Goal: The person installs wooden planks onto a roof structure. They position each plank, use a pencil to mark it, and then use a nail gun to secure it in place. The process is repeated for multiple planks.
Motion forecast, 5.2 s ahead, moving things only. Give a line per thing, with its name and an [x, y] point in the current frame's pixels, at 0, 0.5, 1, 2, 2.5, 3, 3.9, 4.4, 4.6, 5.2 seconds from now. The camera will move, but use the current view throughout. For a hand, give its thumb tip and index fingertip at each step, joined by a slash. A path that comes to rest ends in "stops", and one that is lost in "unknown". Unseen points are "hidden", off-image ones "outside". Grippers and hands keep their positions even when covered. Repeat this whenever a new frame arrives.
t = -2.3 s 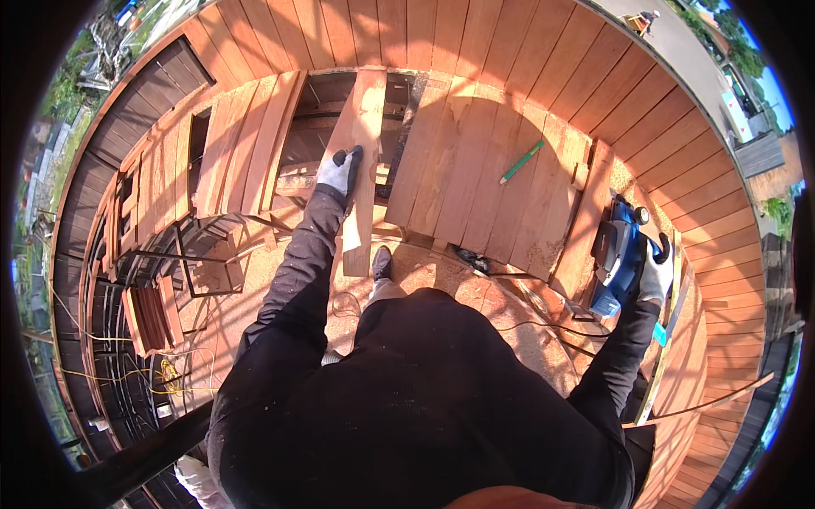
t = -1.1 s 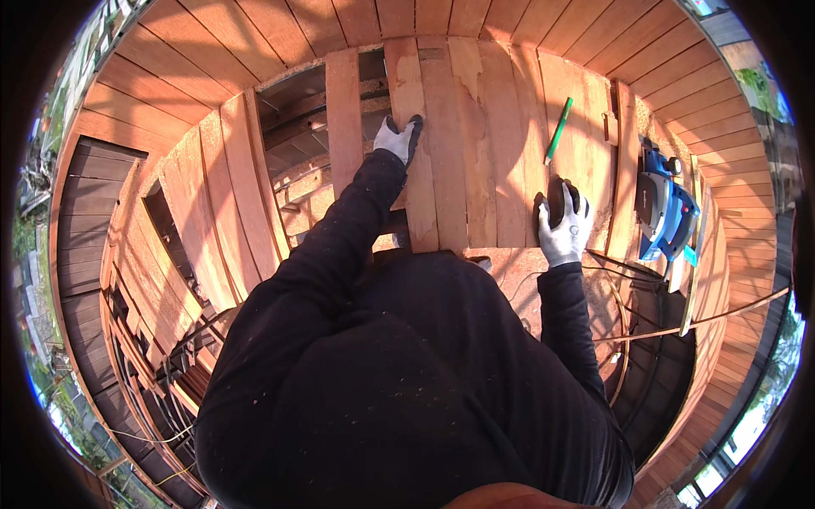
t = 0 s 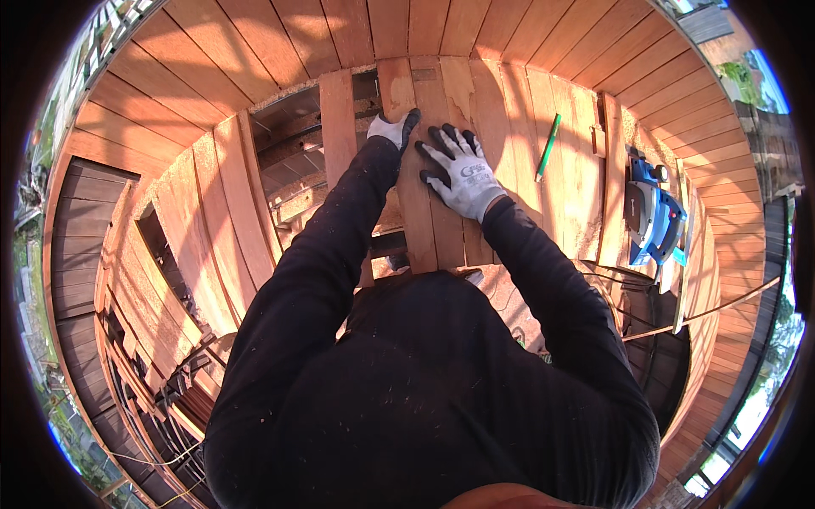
blue electric planer: [653, 216] [653, 216] [653, 216] [653, 216] [645, 220] [658, 249] [639, 334] [630, 347] [619, 349] [607, 350]
wooden plank with pale patch: [407, 163] [414, 174] [388, 155] [468, 180] [442, 166] [466, 187] stops
left hand: [416, 112]/[404, 112] [417, 119]/[405, 109] [378, 106]/[370, 116] [466, 177]/[465, 176] [449, 155]/[427, 130] [642, 237]/[658, 206] [668, 314]/[661, 302] [645, 330]/[642, 320] [628, 337]/[623, 327] [607, 307]/[619, 290]
right hand: [426, 180]/[424, 143] [368, 106]/[371, 81] [424, 101]/[432, 81] [521, 123]/[548, 101] [663, 225]/[686, 220] [669, 258]/[678, 243] [633, 359]/[658, 337] [626, 373]/[644, 345] [622, 373]/[641, 347] [605, 379]/[628, 358]

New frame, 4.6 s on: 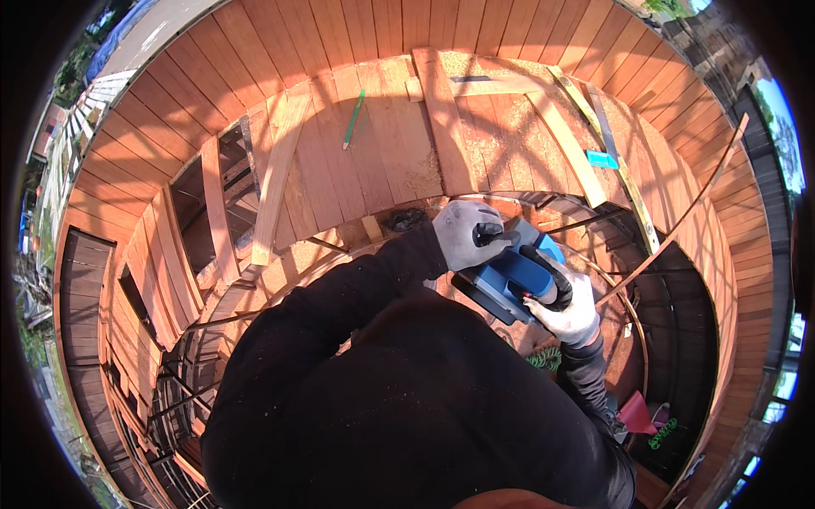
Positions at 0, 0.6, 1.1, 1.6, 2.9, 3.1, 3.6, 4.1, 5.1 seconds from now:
blue electric planer: [512, 270] [501, 279] [539, 347] [568, 352] [609, 294] [608, 290] [576, 266] [542, 248] [539, 184]
wooden plank with pale patch: [276, 176] [276, 176] [276, 176] [276, 176] [507, 263] [504, 257] [507, 255] [496, 263] [499, 250]
left hand: [505, 247]/[494, 238] [444, 220]/[443, 193] [521, 225]/[529, 185] [478, 161]/[455, 124] [496, 303]/[494, 297] [491, 304]/[491, 301] [497, 298]/[503, 302] [498, 296]/[496, 298] [497, 295]/[495, 301]
right hand: [526, 298]/[534, 251] [512, 317]/[534, 278] [547, 365]/[570, 347] [580, 362]/[586, 354] [631, 296]/[642, 278] [628, 291]/[637, 275] [596, 270]/[606, 248] [556, 256]/[565, 236] [552, 178]/[564, 160]

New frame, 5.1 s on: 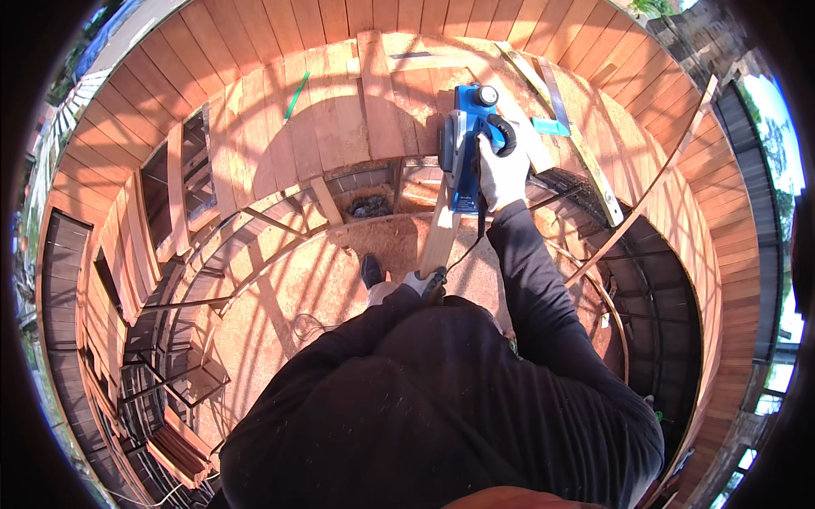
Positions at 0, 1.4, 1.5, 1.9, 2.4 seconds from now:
blue electric planer: [471, 146] [474, 212] [472, 199] [478, 150] [470, 162]
right hand: [482, 137]/[495, 119] [482, 229]/[494, 207] [479, 215]/[491, 193] [483, 152]/[495, 132] [478, 161]/[489, 140]

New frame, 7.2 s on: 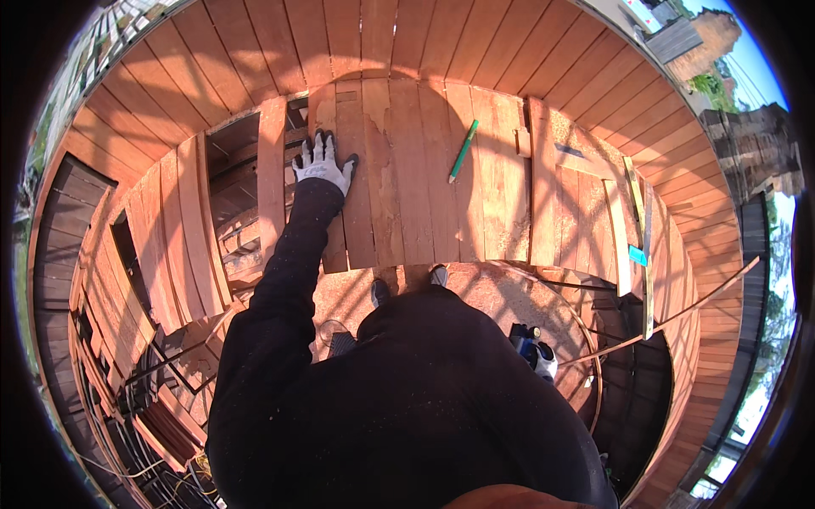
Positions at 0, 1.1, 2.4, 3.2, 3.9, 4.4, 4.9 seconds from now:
blue electric planer: [531, 349] [588, 199] stops
left hand: [351, 158]/[326, 133] [274, 282]/[251, 276] [341, 170]/[341, 172] [335, 171]/[330, 163] [339, 180]/[341, 181] [340, 182]/[344, 177] [314, 175]/[321, 178]
right hand: [534, 349]/[539, 343] [609, 183]/[611, 171] [345, 244]/[332, 213] [489, 270]/[523, 260] [345, 191]/[344, 159] [331, 163]/[331, 134] [324, 206]/[350, 155]

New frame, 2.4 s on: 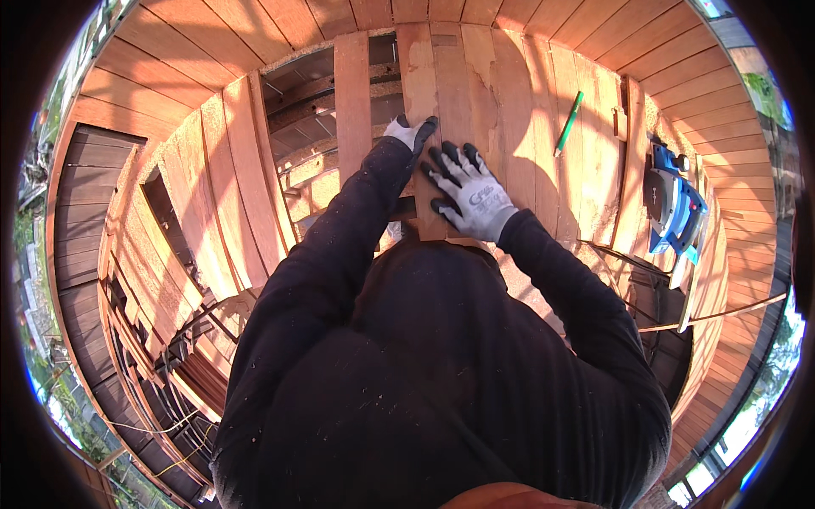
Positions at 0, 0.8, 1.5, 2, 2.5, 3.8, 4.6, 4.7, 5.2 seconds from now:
wooden plank with pale patch: [423, 131] [413, 130] [425, 128] [427, 129] [412, 117] [373, 131] [404, 147] [416, 139] [425, 129]
reddish wooden plank: [354, 121] [354, 121] [354, 121] [354, 121] [354, 121] [207, 210] [246, 168] [269, 164] [285, 162]
left hand: [434, 120]/[429, 120] [423, 118]/[415, 107] [429, 130]/[428, 129] [428, 131]/[430, 125] [409, 124]/[413, 127] [242, 242]/[195, 216] [281, 211]/[237, 163] [299, 207]/[254, 154] [316, 193]/[274, 148]
right hand: [439, 205]/[428, 170] [573, 249]/[603, 245] [442, 145]/[444, 110] [426, 111]/[426, 78] [427, 165]/[459, 110] [359, 166]/[389, 130] [399, 186]/[430, 142] [409, 179]/[440, 135] [414, 174]/[462, 140]

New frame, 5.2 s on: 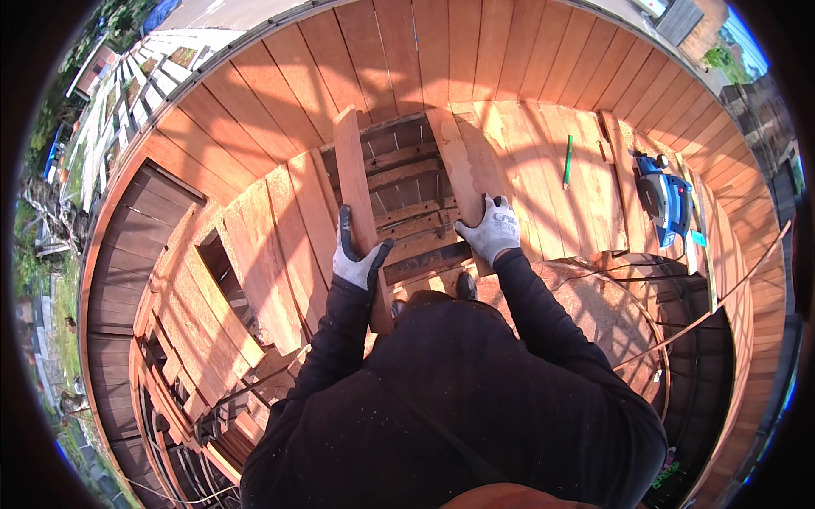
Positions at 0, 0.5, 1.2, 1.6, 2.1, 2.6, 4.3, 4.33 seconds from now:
reddish wooden plank: [359, 219] [347, 222] [334, 226] [340, 228] [373, 228] [381, 230] [438, 204] [439, 204]
left hand: [388, 243]/[346, 209] [377, 244]/[335, 217] [368, 245]/[326, 224] [370, 247]/[327, 221] [403, 245]/[353, 216] [412, 245]/[364, 219] [423, 195]/[413, 195] [416, 199]/[408, 198]
right hand: [460, 226]/[490, 193] [457, 221]/[473, 196] [451, 210]/[453, 179] [450, 201]/[450, 167] [443, 217]/[433, 192] [526, 154]/[523, 137] [537, 190]/[535, 167] [537, 190]/[535, 168]

